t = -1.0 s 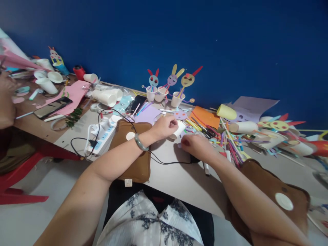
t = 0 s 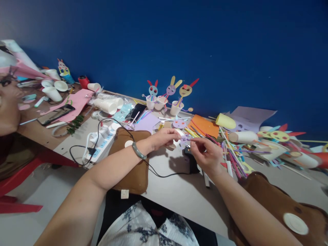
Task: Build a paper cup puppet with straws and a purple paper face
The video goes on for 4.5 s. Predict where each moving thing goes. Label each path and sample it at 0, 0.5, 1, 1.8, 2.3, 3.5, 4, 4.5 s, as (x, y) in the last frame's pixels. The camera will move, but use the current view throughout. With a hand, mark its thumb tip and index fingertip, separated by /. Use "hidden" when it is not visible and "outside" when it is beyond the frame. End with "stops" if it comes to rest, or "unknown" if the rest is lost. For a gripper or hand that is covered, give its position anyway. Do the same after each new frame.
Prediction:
paper cup puppet with green straws and purple face: (179, 133) (179, 133) (178, 134) (179, 126) (182, 134) (196, 141) (192, 140) (193, 142)
small purple paper circle: (185, 140) (182, 142) (199, 130) (200, 129) (201, 130) (216, 128) (209, 130) (203, 130)
left hand: (184, 138)/(177, 139) (180, 141)/(178, 143) (180, 137)/(178, 129) (182, 138)/(183, 138) (188, 125)/(188, 125) (195, 131)/(204, 131) (196, 129)/(197, 129) (196, 131)/(198, 132)
right hand: (189, 142)/(189, 141) (182, 142)/(184, 143) (198, 132)/(199, 133) (201, 129)/(203, 133) (203, 131)/(204, 134) (217, 128)/(216, 132) (211, 131)/(212, 133) (205, 132)/(207, 135)

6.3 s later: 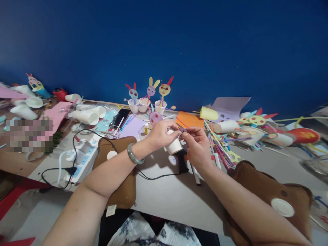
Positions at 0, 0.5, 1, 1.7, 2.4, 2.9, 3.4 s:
paper cup puppet with green straws and purple face: (174, 144) (174, 144) (174, 145) (173, 145) (173, 144) (165, 143) (160, 144)
small purple paper circle: (182, 131) (181, 130) (180, 131) (180, 131) (181, 132) (175, 133) (169, 134)
black hot glue gun: (181, 160) (181, 160) (181, 160) (181, 160) (181, 160) (181, 160) (184, 150)
left hand: (180, 132)/(179, 132) (178, 132)/(178, 132) (178, 135)/(178, 133) (176, 132)/(178, 132) (175, 132)/(178, 132) (170, 133)/(172, 134) (164, 136)/(167, 137)
right hand: (182, 132)/(187, 131) (182, 130)/(182, 132) (181, 130)/(182, 133) (180, 132)/(182, 132) (180, 132)/(182, 133) (188, 126)/(192, 126) (178, 164)/(178, 161)

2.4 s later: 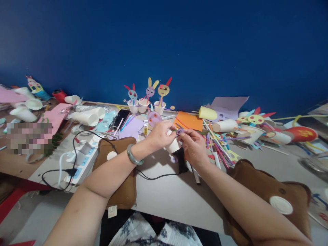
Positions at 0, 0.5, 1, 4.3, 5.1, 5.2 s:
paper cup puppet with green straws and purple face: (173, 144) (165, 143) (160, 144) (159, 134) stops
small purple paper circle: (180, 132) (174, 133) (169, 134) (181, 141) (186, 166) (186, 167)
black hot glue gun: (181, 159) (181, 159) (183, 150) (228, 160) (214, 163) (218, 168)
left hand: (174, 132)/(177, 132) (169, 133)/(171, 134) (163, 136)/(167, 137) (181, 142)/(176, 146) (191, 169)/(184, 168) (191, 169)/(184, 169)
right hand: (179, 132)/(181, 133) (187, 126)/(190, 126) (178, 164)/(178, 160) (199, 153)/(199, 148) (186, 164)/(184, 158) (186, 163)/(184, 160)

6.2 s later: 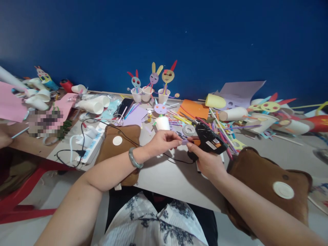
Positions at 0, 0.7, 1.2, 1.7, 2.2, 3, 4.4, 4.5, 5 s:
small purple paper circle: (184, 141) (175, 130) stops
black hot glue gun: (208, 138) (198, 146) (196, 146) stops
left hand: (188, 143)/(181, 143) (175, 129)/(169, 134) (177, 130)/(169, 135) stops
right hand: (187, 140)/(188, 139) (185, 147)/(188, 151) (184, 148)/(189, 157) (184, 147)/(189, 159) (183, 147)/(189, 160) (182, 148)/(188, 161) (184, 148)/(189, 158) stops

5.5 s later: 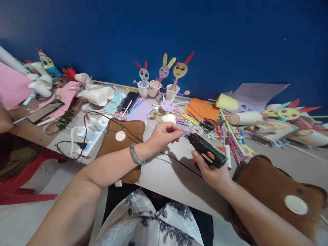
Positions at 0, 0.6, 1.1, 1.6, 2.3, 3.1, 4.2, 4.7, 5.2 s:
paper cup puppet with green straws and purple face: (169, 119) (169, 119) (169, 119) (169, 119) (169, 119) (169, 119) (182, 110) (176, 106) (175, 106)
small purple paper circle: (185, 133) (185, 132) (186, 133) (185, 131) (175, 128) (153, 100) (172, 114) (179, 121) (179, 121)
black hot glue gun: (207, 150) (206, 151) (206, 151) (207, 151) (203, 150) (173, 157) stops
left hand: (186, 133)/(180, 134) (186, 132)/(179, 135) (186, 133)/(180, 134) (185, 132)/(179, 135) (179, 122)/(174, 124) (154, 99)/(151, 101) (168, 119)/(172, 115) (168, 126)/(178, 125) (171, 126)/(178, 125)
right hand: (191, 150)/(197, 161) (190, 150)/(197, 160) (190, 150)/(197, 160) (191, 150)/(197, 160) (189, 150)/(193, 154) (173, 130)/(177, 127) (186, 114)/(188, 116) (180, 118)/(182, 124) (179, 119)/(184, 126)

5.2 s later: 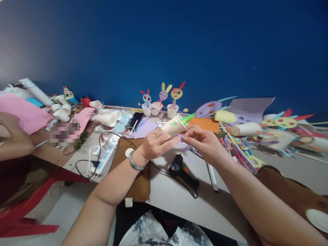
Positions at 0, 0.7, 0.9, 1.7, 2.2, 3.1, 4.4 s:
paper cup puppet with green straws and purple face: (176, 125) (179, 122) (180, 123) (181, 133) (180, 134) stops
small purple paper circle: (181, 137) (179, 134) (177, 130) (174, 130) stops
left hand: (174, 142)/(180, 140) (182, 135)/(175, 135) (178, 131)/(172, 132) (176, 132)/(171, 131) (176, 131)/(170, 132) (176, 133)/(168, 134) (175, 133)/(169, 128)
right hand: (180, 136)/(186, 141) (180, 133)/(182, 137) (181, 133)/(183, 137) (185, 132)/(189, 133) (184, 133)/(188, 134) (183, 134)/(187, 136) (183, 134)/(185, 136)

